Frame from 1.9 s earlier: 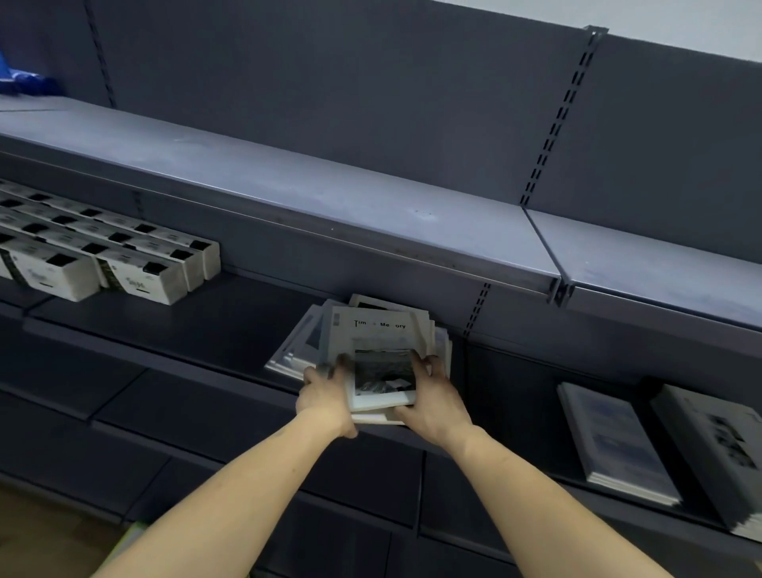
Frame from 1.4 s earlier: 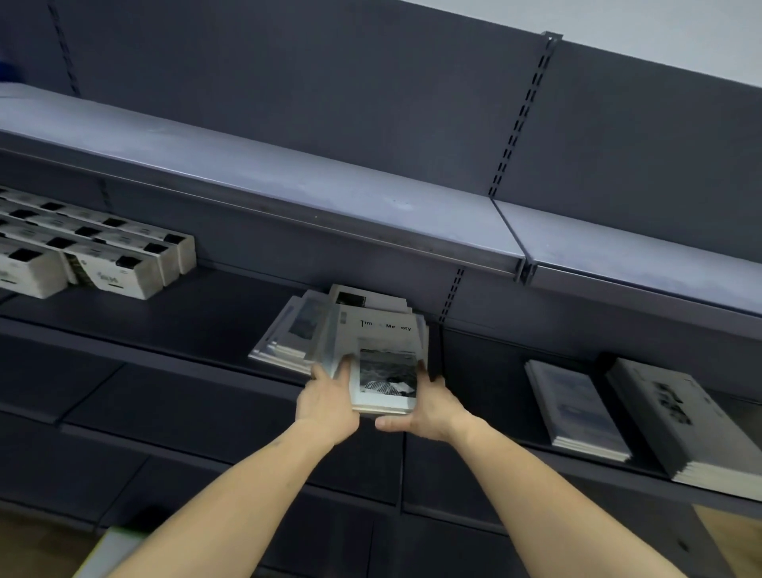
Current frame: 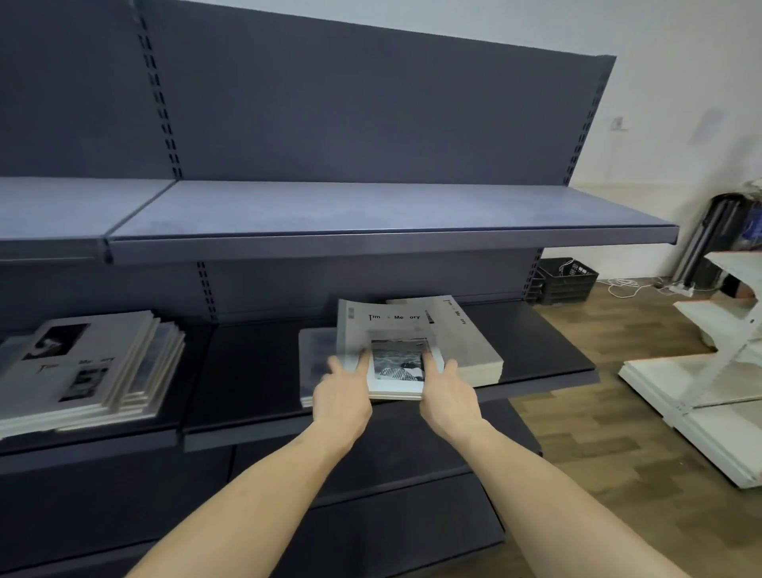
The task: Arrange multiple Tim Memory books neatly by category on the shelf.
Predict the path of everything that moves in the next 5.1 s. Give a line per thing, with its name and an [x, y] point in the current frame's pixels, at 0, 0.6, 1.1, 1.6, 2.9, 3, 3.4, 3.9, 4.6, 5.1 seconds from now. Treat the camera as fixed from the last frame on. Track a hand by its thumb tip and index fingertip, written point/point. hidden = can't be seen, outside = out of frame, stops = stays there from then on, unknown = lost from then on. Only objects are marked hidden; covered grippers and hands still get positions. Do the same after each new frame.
Tim Memory books with landscape photo cover: [388, 348] [433, 324] [435, 326] [434, 329] [432, 332] [432, 332] [432, 330] [434, 330] [450, 327] [450, 327]
left hand: [349, 393]/[364, 344] [409, 345]/[417, 315] [445, 360]/[423, 321] [449, 376]/[426, 332] [448, 387]/[425, 337] [447, 388]/[426, 338] [442, 388]/[427, 336] [444, 391]/[427, 336] [317, 394]/[292, 366] [153, 441]/[117, 416]
right hand: [438, 394]/[431, 349] [477, 353]/[472, 320] [467, 355]/[472, 320] [459, 365]/[474, 325] [464, 369]/[480, 321] [463, 376]/[478, 325] [470, 384]/[480, 325] [469, 387]/[481, 326] [337, 381]/[350, 342] [168, 422]/[188, 388]

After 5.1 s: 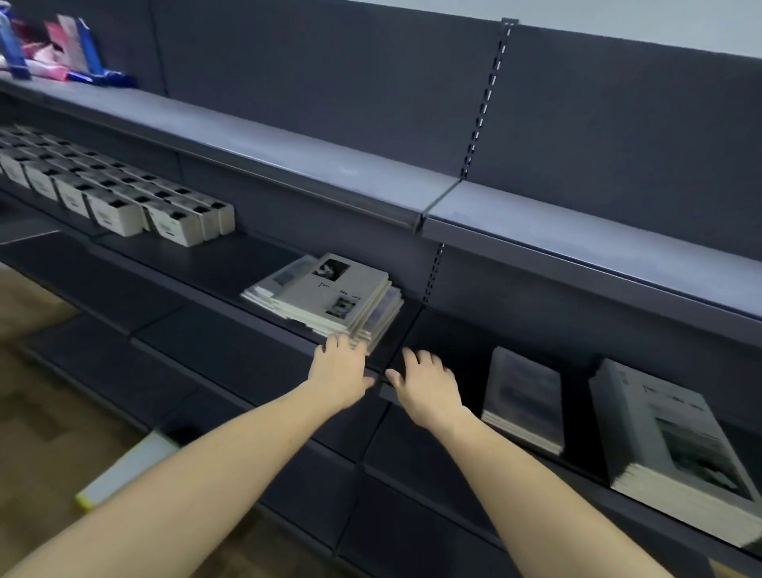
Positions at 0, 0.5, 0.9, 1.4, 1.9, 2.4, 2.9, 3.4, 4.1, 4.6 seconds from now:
Tim Memory book with two dark photos: [335, 290] [335, 290] [342, 293] [358, 310] [407, 355] [413, 374] [446, 370] hidden hidden hidden
Tim Memory books with POST stamp cover: hidden hidden hidden [312, 256] [326, 288] [343, 301] [396, 350] [416, 372] [421, 356] [495, 367]
left hand: [374, 375]/[358, 343] [320, 337]/[310, 299] [315, 328]/[307, 290] [300, 333]/[309, 306] [307, 332]/[321, 298] [330, 333]/[338, 330] [375, 403]/[385, 388] [387, 425]/[381, 359] [384, 395]/[391, 352] [437, 395]/[463, 360]
right hand: [390, 368]/[406, 349] [321, 336]/[339, 296] [309, 327]/[332, 293] [335, 333]/[339, 316] [409, 390]/[398, 366] [423, 416]/[413, 387] [430, 421]/[448, 361] [430, 437]/[455, 395] [450, 416]/[464, 372] [527, 440]/[542, 395]

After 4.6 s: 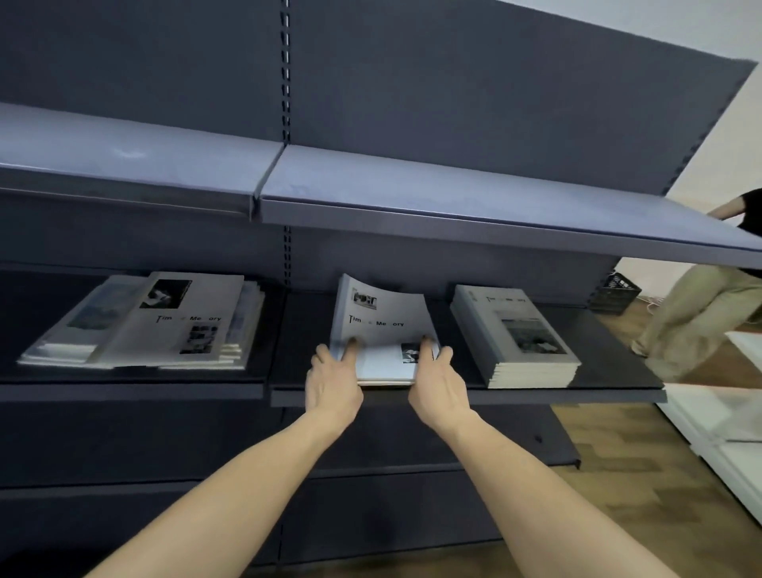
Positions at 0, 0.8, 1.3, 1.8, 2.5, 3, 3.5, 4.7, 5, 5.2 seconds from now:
Tim Memory books with POST stamp cover: [383, 331] [504, 335] [506, 331] [497, 326] [498, 322] [508, 322] stops
left hand: [340, 382]/[353, 336] [498, 383]/[497, 344] [533, 392]/[510, 337] [528, 381]/[498, 325] [522, 375]/[502, 325] [474, 378]/[454, 354] [351, 400]/[326, 372] [152, 371]/[128, 330] [154, 372]/[127, 332] [144, 362]/[120, 338]
right hand: [430, 387]/[430, 342] [581, 377]/[569, 348] [560, 384]/[570, 351] [550, 376]/[554, 335] [541, 365]/[551, 327] [493, 373]/[493, 338] [371, 402]/[376, 356] [192, 368]/[198, 313] [208, 361]/[198, 314] [225, 354]/[207, 315]

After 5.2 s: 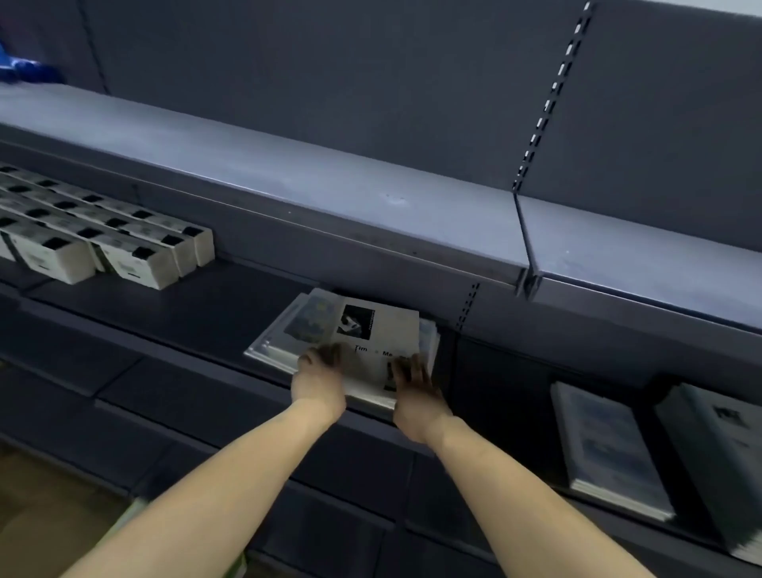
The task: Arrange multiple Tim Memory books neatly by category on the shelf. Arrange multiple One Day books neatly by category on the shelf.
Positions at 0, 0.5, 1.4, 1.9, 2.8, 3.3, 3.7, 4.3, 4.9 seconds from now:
Tim Memory book with two dark photos: [376, 352] [401, 372] [599, 440] [704, 464] [758, 462] [750, 461] [741, 457] stops
left hand: [337, 388]/[321, 358] [355, 414]/[363, 367] [603, 475]/[559, 421] [742, 510]/[690, 455] outside outside outside outside/[736, 479] [575, 501]/[540, 444]
right hand: [409, 403]/[396, 356] [429, 444]/[444, 394] [653, 507]/[705, 498] outside outside outside outside outside [629, 484]/[622, 447]

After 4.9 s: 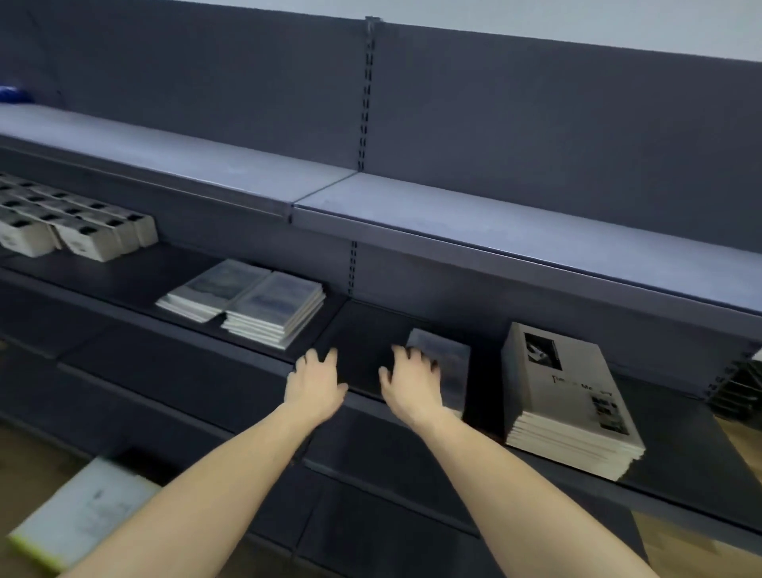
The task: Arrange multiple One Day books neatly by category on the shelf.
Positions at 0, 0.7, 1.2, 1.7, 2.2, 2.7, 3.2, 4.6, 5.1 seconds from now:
One Day book with blue cloud cover: [276, 298] [276, 298] [276, 298] [279, 313] [307, 333] [387, 354] [430, 367] [440, 375] [440, 375]
left hand: [347, 380]/[332, 344] [247, 361]/[238, 329] [250, 317]/[239, 296] [245, 325]/[240, 316] [279, 343]/[266, 319] [368, 371]/[348, 336] [418, 390]/[401, 358] [256, 327]/[251, 306] [248, 325]/[249, 308]
right hand: [385, 367]/[396, 347] [271, 348]/[285, 339] [268, 310]/[301, 301] [276, 322]/[301, 311] [290, 344]/[325, 327] [375, 373]/[408, 356] [427, 391]/[443, 376] [274, 328]/[290, 310] [262, 322]/[283, 311]

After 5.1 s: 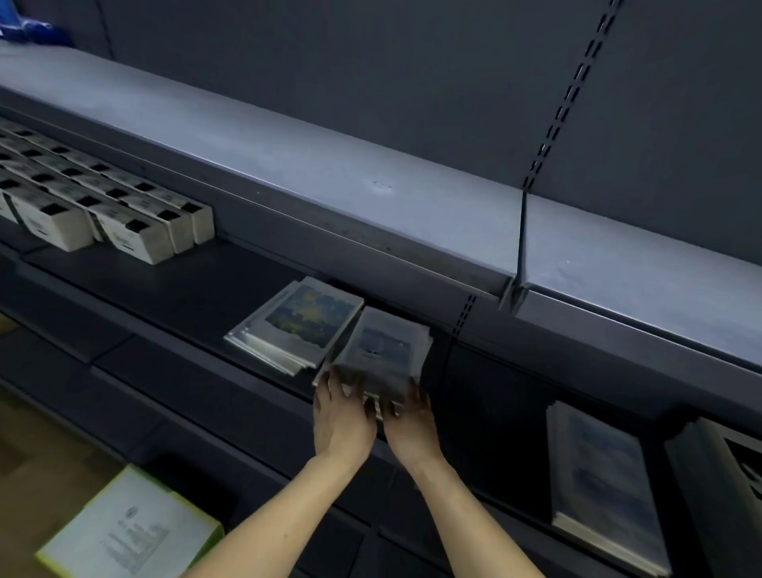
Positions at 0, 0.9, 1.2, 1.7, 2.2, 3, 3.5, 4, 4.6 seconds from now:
One Day book with blue seascape cover: [381, 355] [489, 413] [553, 443] [608, 478] stops
One Day book with blue-purple cover: hidden [382, 362] [382, 362] [382, 362] [382, 362] [382, 362] [382, 362] [382, 357] [414, 381]
left hand: [364, 397]/[360, 367] [474, 441]/[444, 396] [540, 471]/[507, 417] [599, 503]/[577, 464] [594, 503]/[573, 468] [468, 432]/[448, 396] [379, 395]/[355, 367] [366, 392]/[345, 360] [387, 403]/[373, 375]
right hand: [382, 394]/[401, 372] [509, 445]/[548, 441] [574, 488]/[612, 478] [634, 529]/[681, 516] [627, 530]/[665, 513] [488, 445]/[508, 410] [402, 412]/[421, 381] [387, 398]/[407, 373] [428, 398]/[463, 390]

